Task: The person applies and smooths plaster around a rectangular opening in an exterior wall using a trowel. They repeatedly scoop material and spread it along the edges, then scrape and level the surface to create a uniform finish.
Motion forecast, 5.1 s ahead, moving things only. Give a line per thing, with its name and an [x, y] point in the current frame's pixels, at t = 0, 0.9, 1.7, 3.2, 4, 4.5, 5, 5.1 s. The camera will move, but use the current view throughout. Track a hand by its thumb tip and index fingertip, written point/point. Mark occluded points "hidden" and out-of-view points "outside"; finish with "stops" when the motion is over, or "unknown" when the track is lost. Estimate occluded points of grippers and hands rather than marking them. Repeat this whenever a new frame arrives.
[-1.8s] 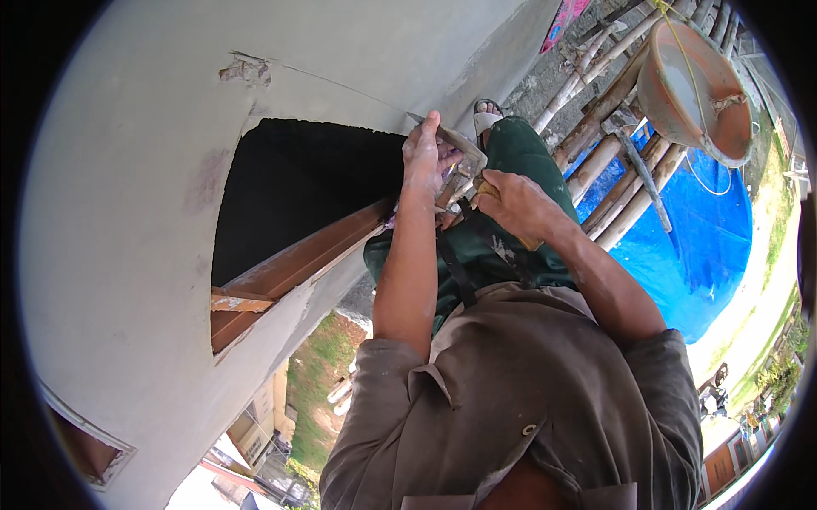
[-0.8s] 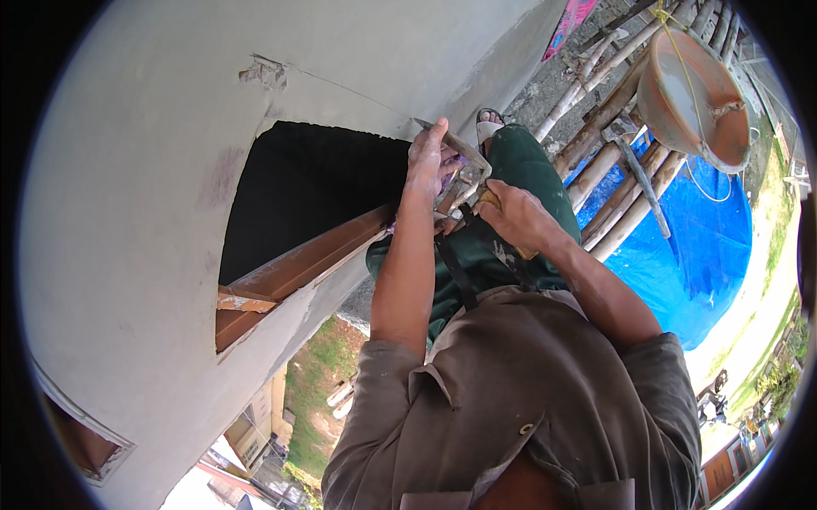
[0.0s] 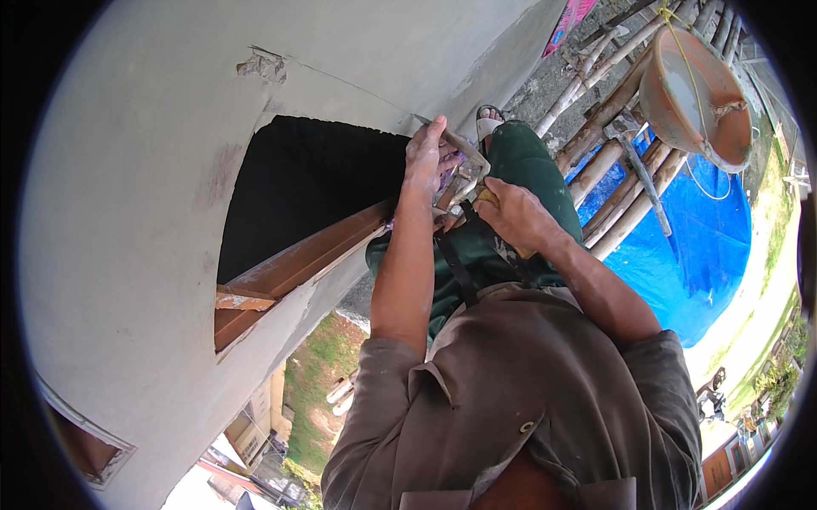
left hand: [442, 117]/[441, 125] [437, 113]/[436, 123] [429, 106]/[428, 117] [441, 109]/[432, 118] [433, 103]/[428, 117] [429, 101]/[426, 114] [438, 101]/[429, 114] [438, 100]/[429, 114]
right hand: [482, 205]/[490, 197] [487, 208]/[497, 201] [490, 217]/[501, 205] [486, 215]/[494, 200] [488, 219]/[499, 209] [491, 227]/[505, 219] [503, 235]/[515, 224] [499, 230]/[510, 220]

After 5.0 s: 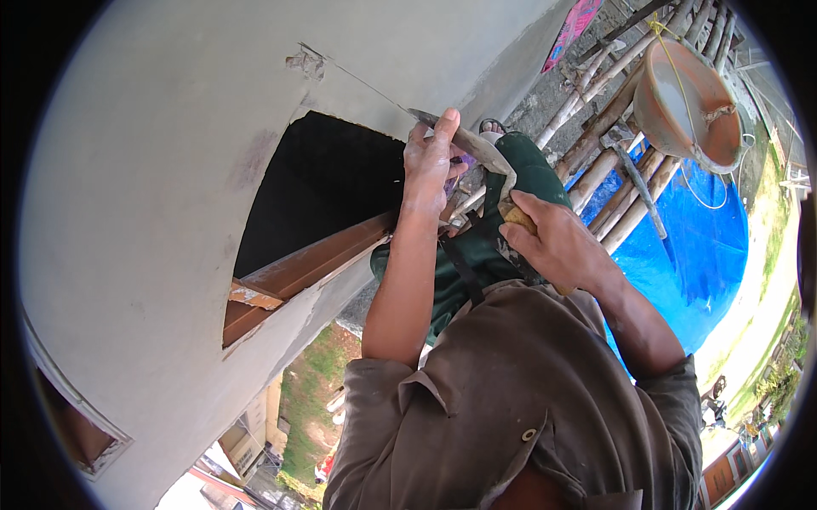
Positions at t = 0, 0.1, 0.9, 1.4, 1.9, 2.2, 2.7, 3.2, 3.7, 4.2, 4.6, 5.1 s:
steel trowel with wooden handle: [490, 156] [487, 154] [482, 149] [491, 151] [483, 148] [481, 148] [480, 147] [483, 141] [488, 150] [468, 106] [460, 95] [461, 96]
left hand: [451, 109]/[440, 122] [450, 108]/[440, 122] [439, 101]/[432, 117] [446, 98]/[435, 115] [441, 101]/[429, 117] [438, 99]/[428, 116] [436, 95]/[425, 112] [432, 84]/[417, 103] [453, 113]/[417, 103] [420, 69]/[382, 65] [403, 53]/[371, 56] [405, 52]/[374, 55]
right hand: [510, 230]/[520, 222] [507, 227]/[516, 219] [502, 222]/[513, 212] [516, 232]/[523, 218] [503, 222]/[514, 215] [503, 225]/[511, 212] [507, 229]/[515, 214] [511, 235]/[523, 217] [520, 241]/[525, 200] [504, 204]/[509, 160] [498, 193]/[504, 147] [496, 192]/[502, 147]

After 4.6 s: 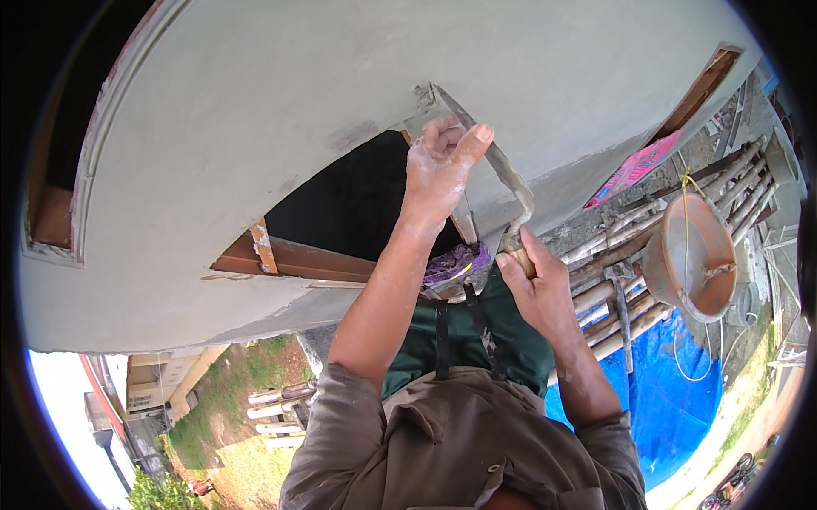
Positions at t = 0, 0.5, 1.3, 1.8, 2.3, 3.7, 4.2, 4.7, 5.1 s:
steel trowel with wooden handle: [508, 175] [509, 176] [512, 203] [506, 187] [505, 194] [505, 195] [502, 205] [507, 228] [504, 206]
left hand: [487, 125]/[463, 119] [489, 125]/[465, 120] [499, 164]/[475, 157] [487, 140]/[466, 133] [489, 155]/[467, 148] [489, 153]/[467, 143] [487, 170]/[470, 161] [492, 194]/[474, 185] [490, 172]/[470, 163]
right hand: [503, 262]/[522, 231] [501, 259]/[521, 230] [502, 279]/[519, 252] [500, 264]/[516, 236] [499, 269]/[515, 242] [498, 268]/[514, 240] [500, 274]/[514, 248] [502, 286]/[515, 263] [499, 274]/[513, 249]

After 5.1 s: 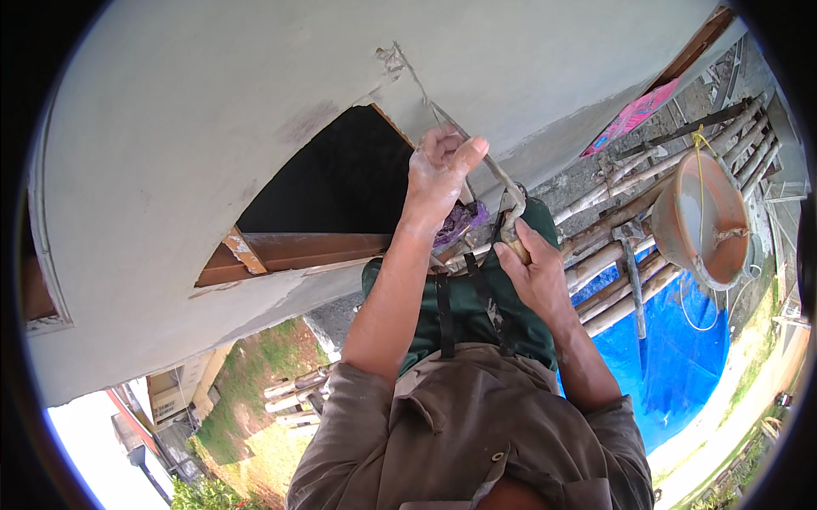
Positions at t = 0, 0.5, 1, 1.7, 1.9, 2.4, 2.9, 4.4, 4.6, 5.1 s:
steel trowel with wooden handle: [500, 175] [500, 186] [491, 183] [496, 177] [500, 190] [505, 218] [500, 206] [500, 192] [500, 190] [502, 181]
left hand: [482, 140]/[458, 129] [486, 154]/[461, 144] [482, 151]/[456, 144] [483, 145]/[457, 131] [483, 157]/[466, 147] [409, 172]/[413, 173] [477, 169]/[475, 177] [482, 150]/[474, 171] [481, 144]/[475, 166] [479, 132]/[473, 155]
right hand: [501, 250]/[514, 221] [499, 261]/[514, 236] [489, 260]/[503, 238] [494, 250]/[509, 225] [498, 253]/[513, 231] [505, 280]/[520, 260] [498, 268]/[513, 246] [500, 274]/[520, 250] stops

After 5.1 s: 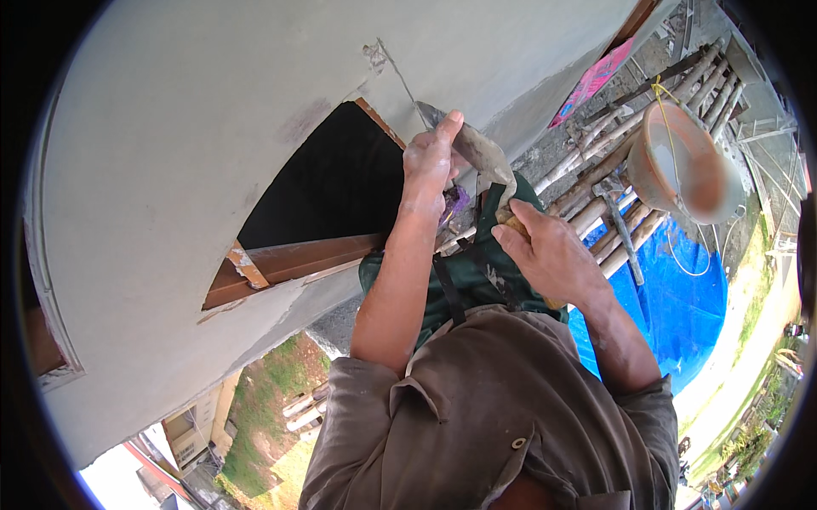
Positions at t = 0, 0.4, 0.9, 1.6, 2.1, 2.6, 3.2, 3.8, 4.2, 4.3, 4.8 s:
steel trowel with wooden handle: [485, 154] [487, 148] [495, 132] [463, 166] [344, 237] [242, 295] [247, 285] [237, 281] [233, 284] [232, 280] [255, 253]
left hand: [457, 112]/[452, 136] [457, 101]/[450, 126] [462, 82]/[449, 103] [419, 140]/[420, 119] [289, 301]/[303, 278] [205, 326]/[211, 305] [214, 314]/[221, 297] [205, 313]/[210, 289] [202, 308]/[206, 288] [201, 303]/[207, 284] [213, 281]/[221, 264]
right hand: [501, 232]/[515, 215] [505, 236]/[518, 210] [518, 242]/[531, 210] [500, 246]/[506, 208] [414, 275]/[404, 247] [322, 298]/[299, 271] [320, 287]/[300, 259] [314, 287]/[295, 258] [304, 294]/[279, 264] [305, 292]/[279, 262] [343, 266]/[327, 231]

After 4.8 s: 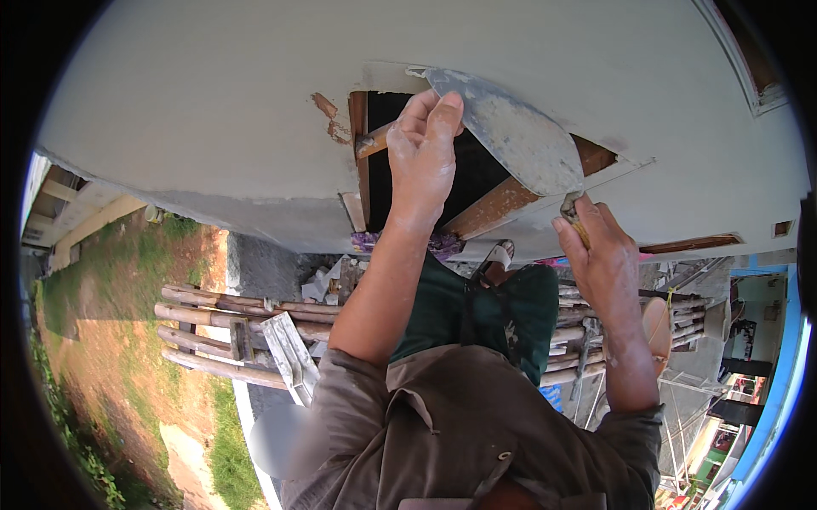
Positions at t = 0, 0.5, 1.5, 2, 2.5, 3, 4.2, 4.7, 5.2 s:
steel trowel with wooden handle: [526, 144] [567, 163] [616, 191] [642, 206] [655, 217] [660, 218] [505, 186] [464, 144] [469, 144]
left hand: [452, 99]/[460, 100] [512, 116]/[509, 116] [587, 146]/[582, 146] [625, 159]/[613, 173] [643, 175]/[634, 179] [652, 179]/[638, 186] [435, 138]/[442, 126] [382, 95]/[396, 88] [387, 89]/[401, 93]
right hand: [562, 226]/[577, 198] [588, 240]/[602, 210] [625, 257]/[639, 231] [643, 263]/[657, 243] [653, 270]/[665, 253] [657, 269]/[669, 253] [540, 277]/[552, 232] [507, 249]/[520, 196] [514, 247]/[525, 195]

